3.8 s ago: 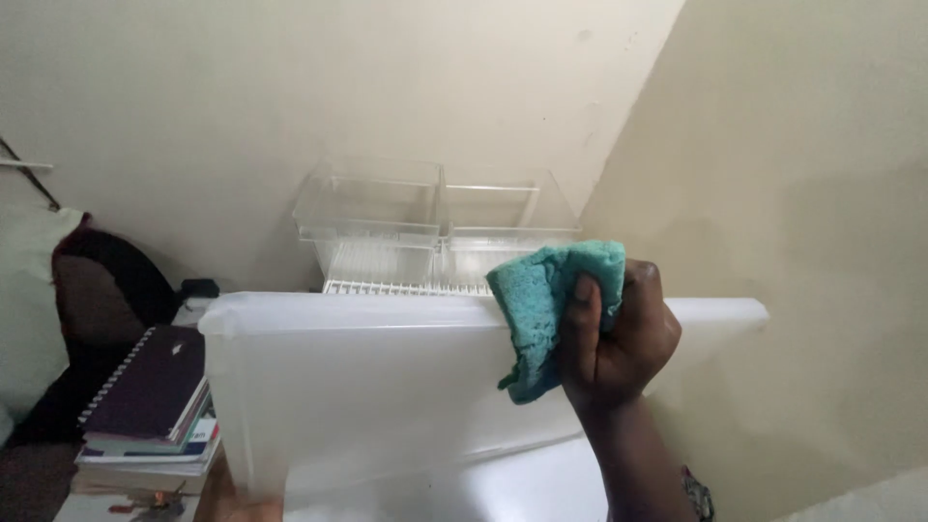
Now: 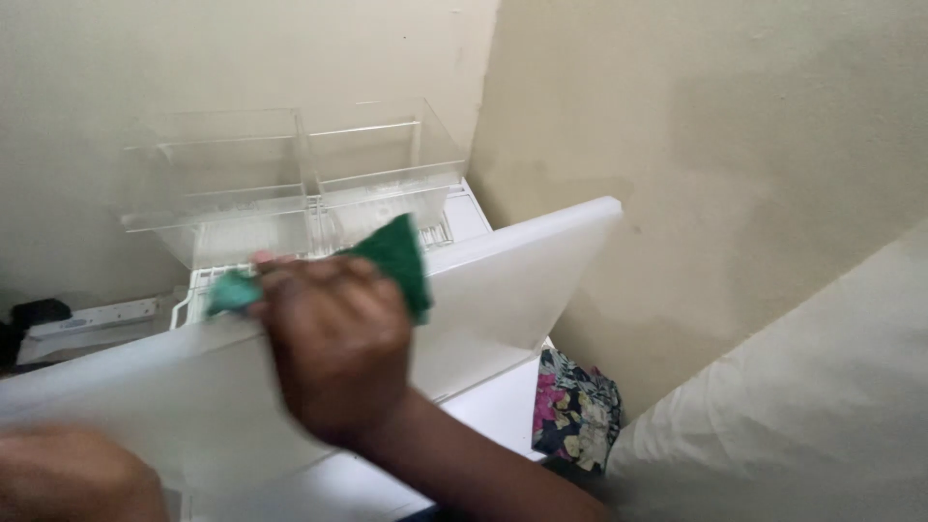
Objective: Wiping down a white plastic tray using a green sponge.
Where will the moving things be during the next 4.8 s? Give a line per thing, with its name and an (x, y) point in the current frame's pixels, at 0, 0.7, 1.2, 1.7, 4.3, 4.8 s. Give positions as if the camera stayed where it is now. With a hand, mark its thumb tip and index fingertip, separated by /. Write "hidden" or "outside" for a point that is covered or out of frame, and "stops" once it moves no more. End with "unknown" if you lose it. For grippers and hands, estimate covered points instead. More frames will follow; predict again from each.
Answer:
white plastic tray: hidden (416, 345) (409, 351) (400, 350) (316, 295) (370, 293)
green sponge: (341, 276) (373, 277) (372, 297) (188, 346) (604, 131) (351, 137)
right hand: (268, 310)/(282, 286) (326, 300)/(327, 282) (275, 333)/(267, 295) (92, 415)/(48, 351) (555, 146)/(576, 103) (278, 184)/(362, 107)

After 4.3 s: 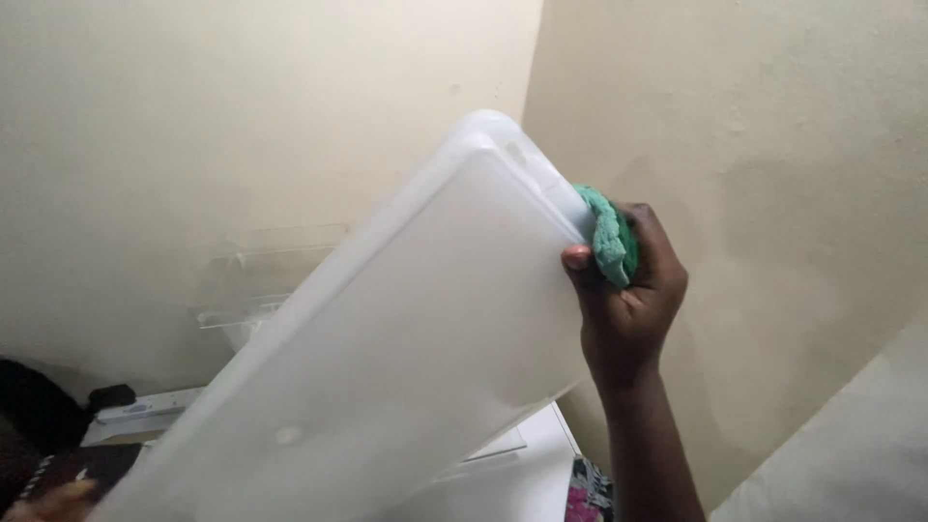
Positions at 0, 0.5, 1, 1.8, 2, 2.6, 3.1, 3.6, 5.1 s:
white plastic tray: (384, 355) (419, 361) (410, 381) (408, 386) (393, 390) (409, 393) (390, 383) (388, 386) (415, 383)
green sponge: (606, 235) (424, 239) (297, 246) (259, 324) (342, 345) (239, 342) (539, 233) (604, 225) (616, 278)
right hand: (568, 246)/(585, 214) (371, 271)/(432, 220) (278, 228)/(292, 202) (218, 375)/(167, 334) (316, 391)/(270, 373) (185, 406)/(160, 305) (504, 269)/(486, 222) (555, 242)/(550, 213) (624, 280)/(623, 256)

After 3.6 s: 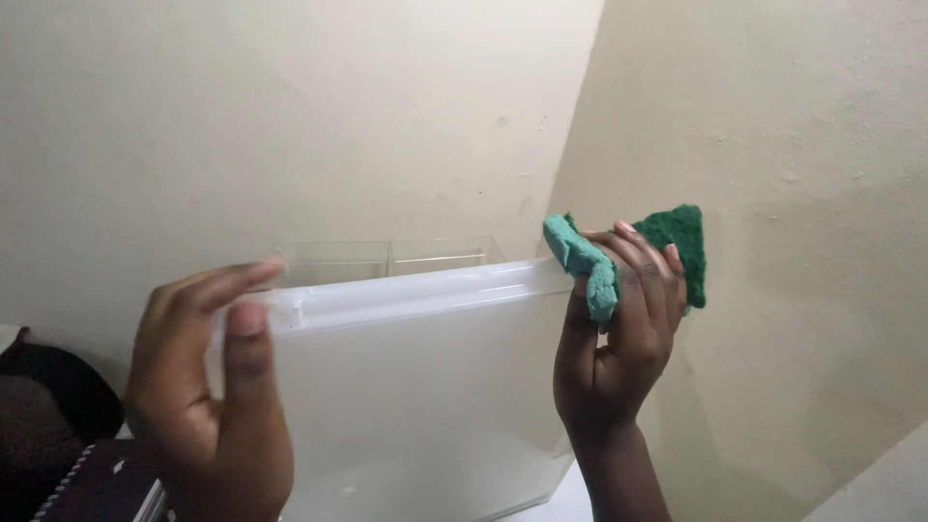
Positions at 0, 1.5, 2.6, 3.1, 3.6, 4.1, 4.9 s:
white plastic tray: (428, 391) (447, 394) (444, 397) (439, 390) (433, 402) (402, 408) (383, 399)
green sponge: (631, 261) (639, 312) (388, 339) (683, 301) (415, 344) (665, 326) (654, 295)
left hand: (229, 294)/(228, 263) (279, 278)/(285, 303) (289, 295)/(266, 309) (276, 324)/(259, 321) (279, 301)/(259, 312) (226, 307)/(210, 313) (198, 336)/(185, 314)
right hand: (584, 273)/(580, 247) (646, 314)/(646, 292) (404, 340)/(404, 304) (709, 321)/(699, 276) (437, 353)/(424, 309) (676, 345)/(674, 300) (649, 316)/(657, 261)

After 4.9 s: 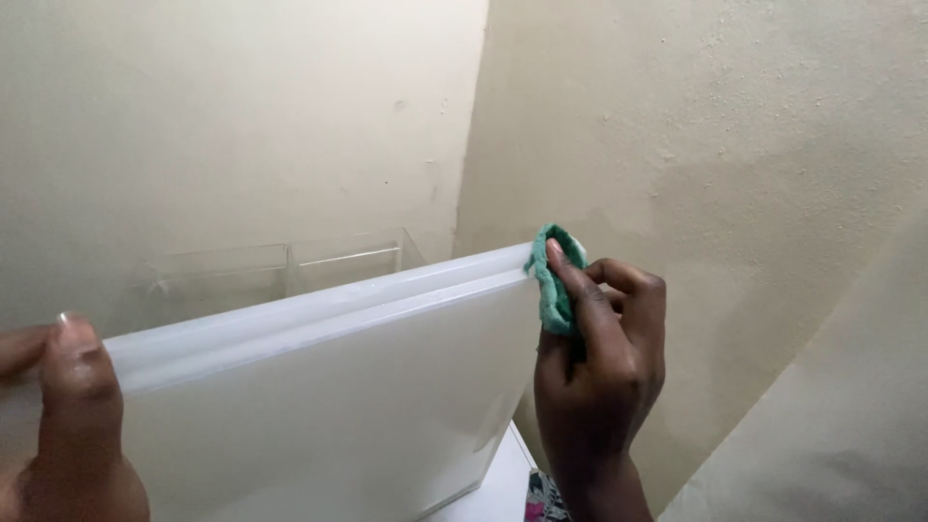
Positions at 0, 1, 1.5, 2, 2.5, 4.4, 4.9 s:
white plastic tray: (319, 406) (321, 399) (317, 395) (311, 390) (336, 398) (349, 398) (289, 398)
green sponge: (557, 278) (574, 280) (540, 284) (454, 326) (395, 350) (572, 233) (533, 324)
left hand: (79, 373)/(59, 350) (249, 508)/(227, 343) unknown
right hand: (556, 299)/(556, 245) (562, 279)/(568, 233) (538, 283)/(525, 259) (448, 323)/(432, 287) (391, 341)/(372, 297) (583, 197)/(555, 211) (567, 273)/(527, 266)

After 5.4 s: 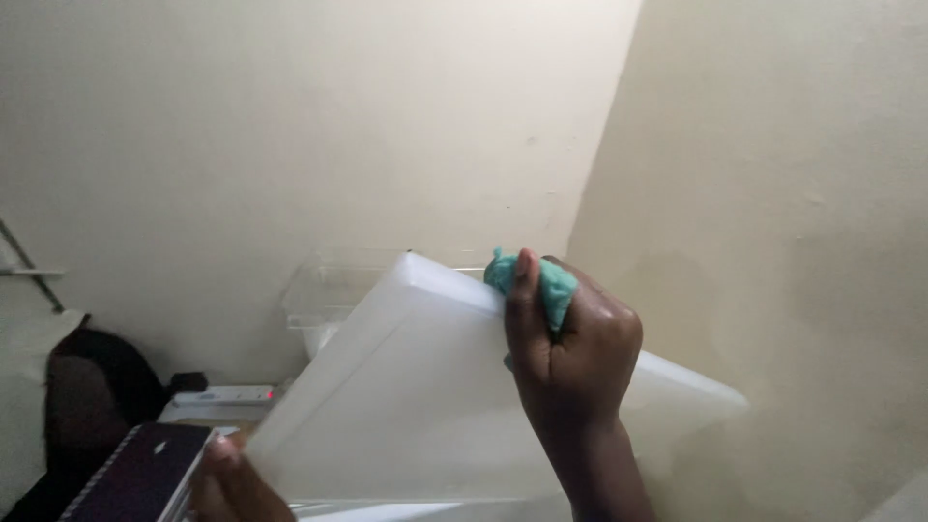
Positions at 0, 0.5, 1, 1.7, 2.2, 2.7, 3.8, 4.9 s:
white plastic tray: (457, 406) (480, 441) (478, 447) (468, 442) (499, 425) (473, 428) (489, 428) (477, 429)
green sponge: (536, 287) (376, 381) (276, 450) (627, 349) (404, 403) (587, 358) (384, 447) (503, 404)
left hand: (223, 459)/(247, 448) (313, 455)/(286, 438) (347, 458)/(293, 457) (325, 440)/(320, 413) (302, 423)/(319, 430) (267, 425)/(298, 441) (277, 413)/(311, 395) (271, 421)/(301, 421)
right hand: (531, 253)/(521, 295) (355, 370)/(381, 382) (189, 481)/(238, 468) (692, 351)/(641, 297) (343, 427)/(353, 386) (541, 366)/(541, 342) (354, 487)/(331, 449) (436, 440)/(497, 387)

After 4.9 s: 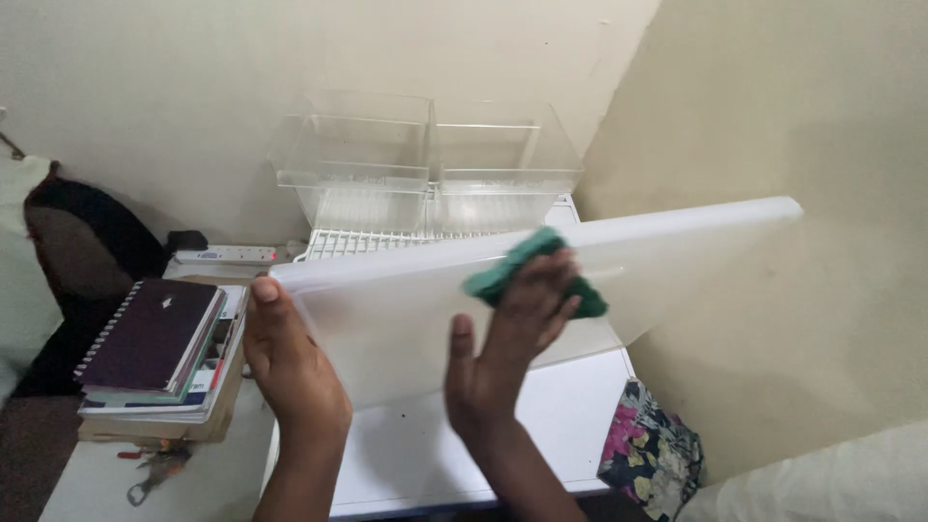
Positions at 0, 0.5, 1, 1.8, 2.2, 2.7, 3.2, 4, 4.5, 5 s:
white plastic tray: (500, 304) (503, 310) (507, 304) (501, 304) (497, 304) (500, 311) (493, 306) hidden hidden (448, 311)
green sponge: (534, 278) (558, 273) (385, 318) (561, 303) (512, 314) (513, 328) (557, 311) (452, 276) (610, 203) (688, 200)
left hand: (261, 291)/(299, 291) (257, 295)/(292, 297) (264, 289)/(298, 289) (258, 289)/(275, 281) (254, 297)/(272, 279) (250, 302)/(271, 286) (260, 300)/(269, 296) unknown
right hand: (455, 316)/(527, 259) (511, 304)/(551, 259) (402, 328)/(391, 299) (580, 316)/(581, 272) (530, 331)/(524, 286) (535, 340)/(527, 289) (569, 315)/(566, 280) (402, 294)/(414, 228) (632, 198)/(621, 212) (728, 189)/(697, 221)

